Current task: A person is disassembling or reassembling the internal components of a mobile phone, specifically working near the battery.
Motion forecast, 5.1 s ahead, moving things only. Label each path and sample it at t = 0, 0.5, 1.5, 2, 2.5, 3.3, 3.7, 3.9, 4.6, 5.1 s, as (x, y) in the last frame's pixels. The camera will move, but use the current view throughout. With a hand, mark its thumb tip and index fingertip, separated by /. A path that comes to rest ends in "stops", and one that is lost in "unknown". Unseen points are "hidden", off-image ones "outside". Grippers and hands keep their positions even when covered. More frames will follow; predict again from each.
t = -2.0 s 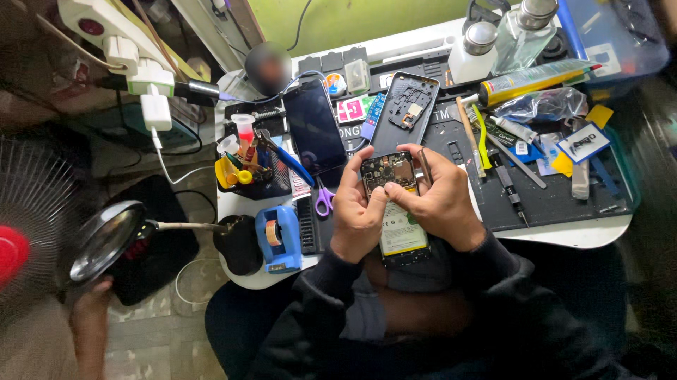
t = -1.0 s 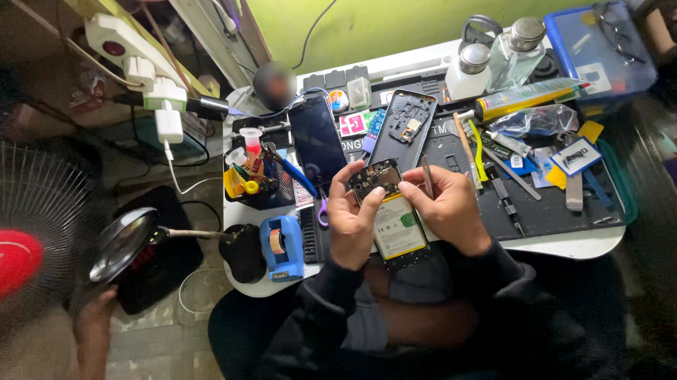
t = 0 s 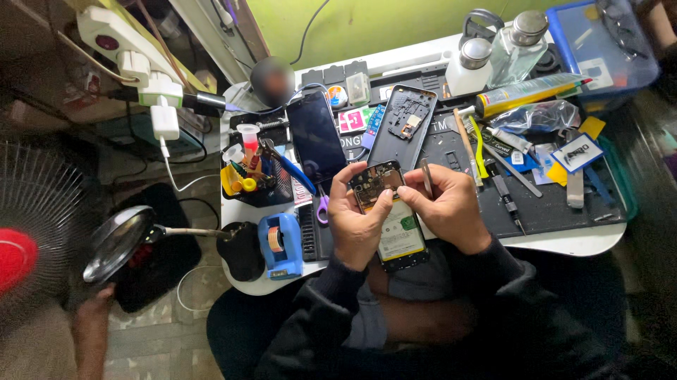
opened smartphone with exposed battery: (391, 215) (391, 216) (394, 206) (390, 200) stops
metal tweezers: (428, 182) (427, 180) (445, 159) (466, 170) (466, 171) (466, 165) stops
left hand: (390, 194)/(363, 164) (390, 194)/(364, 162) (398, 201)/(357, 150) (395, 193)/(363, 151) (398, 196)/(367, 153) (392, 194)/(367, 155) (392, 196)/(365, 154) (393, 197)/(366, 152) (398, 198)/(363, 153) (396, 198)/(356, 153)
right hand: (401, 189)/(405, 184) (398, 191)/(404, 187) (416, 169)/(415, 154) (480, 171)/(481, 167) (462, 178)/(461, 165) (407, 196)/(414, 169) (408, 196)/(414, 168) (415, 190)/(415, 169) (408, 202)/(411, 167) (405, 218)/(407, 167)

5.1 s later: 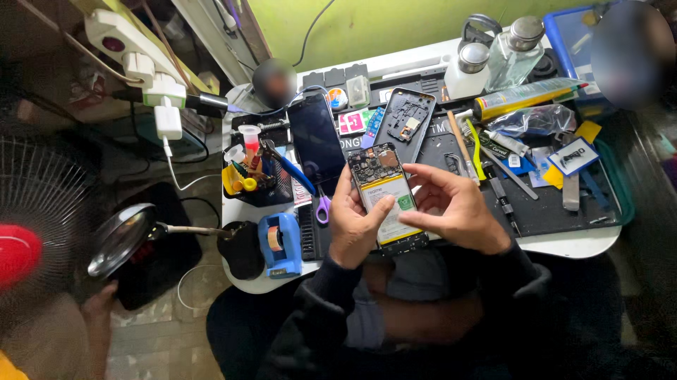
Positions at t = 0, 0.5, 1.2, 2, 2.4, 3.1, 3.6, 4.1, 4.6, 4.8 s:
left hand: (393, 199)/(354, 155) (387, 194)/(355, 154) (381, 191)/(361, 151) (408, 200)/(347, 149) (401, 194)/(344, 152) (395, 193)/(342, 153) (397, 191)/(345, 153) (391, 190)/(342, 153) (394, 197)/(355, 153) (393, 197)/(356, 154)
right hand: (401, 219)/(404, 168) (411, 216)/(406, 172) (414, 214)/(407, 170) (400, 226)/(402, 172) (401, 215)/(397, 168) (400, 226)/(399, 207) (400, 226)/(400, 224) (405, 240)/(419, 240) (407, 215)/(419, 211) (408, 215)/(418, 213)

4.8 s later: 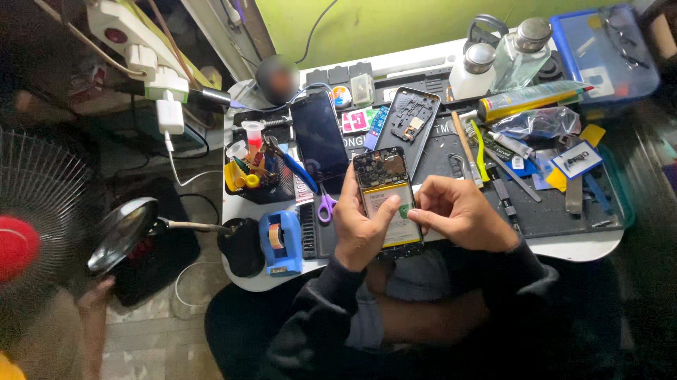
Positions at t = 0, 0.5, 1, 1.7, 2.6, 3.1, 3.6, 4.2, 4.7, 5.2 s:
opened smartphone with exposed battery: (388, 202) (388, 202) (388, 202) (389, 203) (392, 212) (396, 211) stops
left hand: (397, 197)/(360, 153) (396, 195)/(361, 152) (397, 195)/(361, 151) (390, 192)/(366, 156) (390, 186)/(377, 168) (382, 190)/(381, 163) (384, 190)/(380, 165) (398, 195)/(375, 157) (400, 196)/(375, 156) (408, 200)/(384, 158)
right hand: (411, 215)/(421, 213) (411, 213)/(422, 213) (411, 214)/(421, 213) (411, 214)/(421, 213) (415, 212)/(416, 191) (412, 212)/(406, 186) (411, 215)/(405, 188) (411, 213)/(406, 189) (412, 209)/(407, 187) (416, 202)/(412, 191)

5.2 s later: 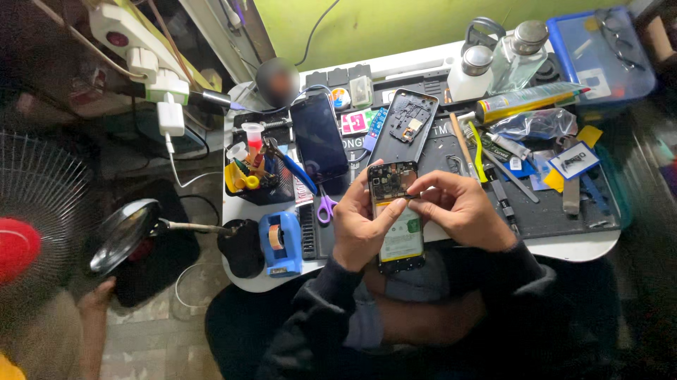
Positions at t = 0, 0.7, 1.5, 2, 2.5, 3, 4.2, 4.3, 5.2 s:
left hand: (406, 202)/(382, 160) (406, 203)/(381, 159) (405, 202)/(381, 160) (403, 202)/(379, 159) (401, 201)/(381, 161) (402, 200)/(387, 181) (400, 205)/(388, 190) (398, 202)/(392, 181) (386, 201)/(390, 162)
right hand: (414, 204)/(409, 193) (413, 205)/(408, 193) (415, 205)/(410, 197) (413, 207)/(402, 190) (414, 205)/(410, 186) (415, 199)/(423, 178) (407, 207)/(403, 188) (414, 201)/(409, 180) (416, 188)/(414, 160)

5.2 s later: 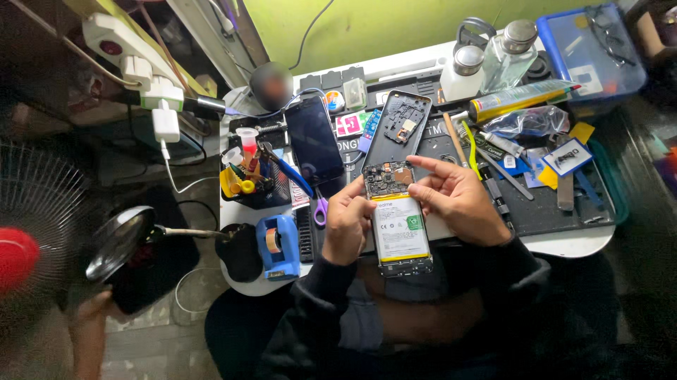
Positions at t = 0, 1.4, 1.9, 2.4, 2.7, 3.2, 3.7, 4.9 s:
left hand: (381, 202)/(385, 163) (352, 180)/(373, 170) (352, 180)/(374, 169) (350, 179)/(374, 168) (351, 179)/(373, 168) (352, 179)/(374, 167) (352, 179)/(374, 167) (395, 217)/(375, 158)

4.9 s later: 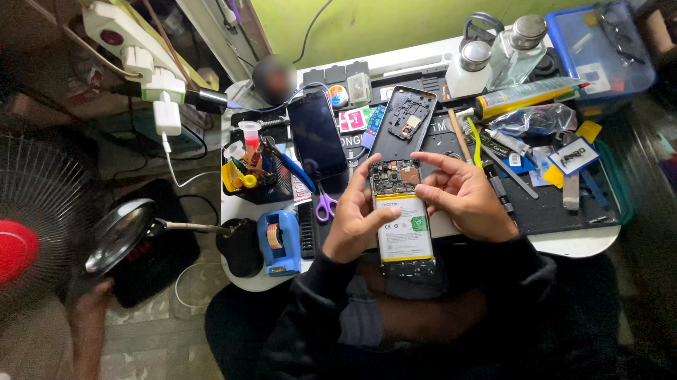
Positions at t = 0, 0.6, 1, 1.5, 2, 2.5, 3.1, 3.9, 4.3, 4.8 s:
opened smartphone with exposed battery: (402, 217) (397, 216) (399, 219) (398, 216) (398, 215) (401, 219) (400, 217) (389, 214) (387, 220) (392, 221)
left hand: (399, 212)/(379, 153) (406, 208)/(374, 145) (407, 213)/(377, 150) (405, 208)/(371, 146) (406, 207)/(375, 146) (405, 212)/(379, 150) (406, 210)/(377, 152) (391, 205)/(361, 150) (371, 186)/(372, 153) (378, 195)/(366, 162)
right hand: (417, 189)/(414, 157) (406, 202)/(409, 189) (405, 205)/(416, 194) (412, 195)/(409, 190) (404, 195)/(402, 191) (406, 200)/(409, 197) (403, 201)/(397, 196) (475, 171)/(480, 155) (464, 181)/(472, 180) (465, 184)/(466, 172)

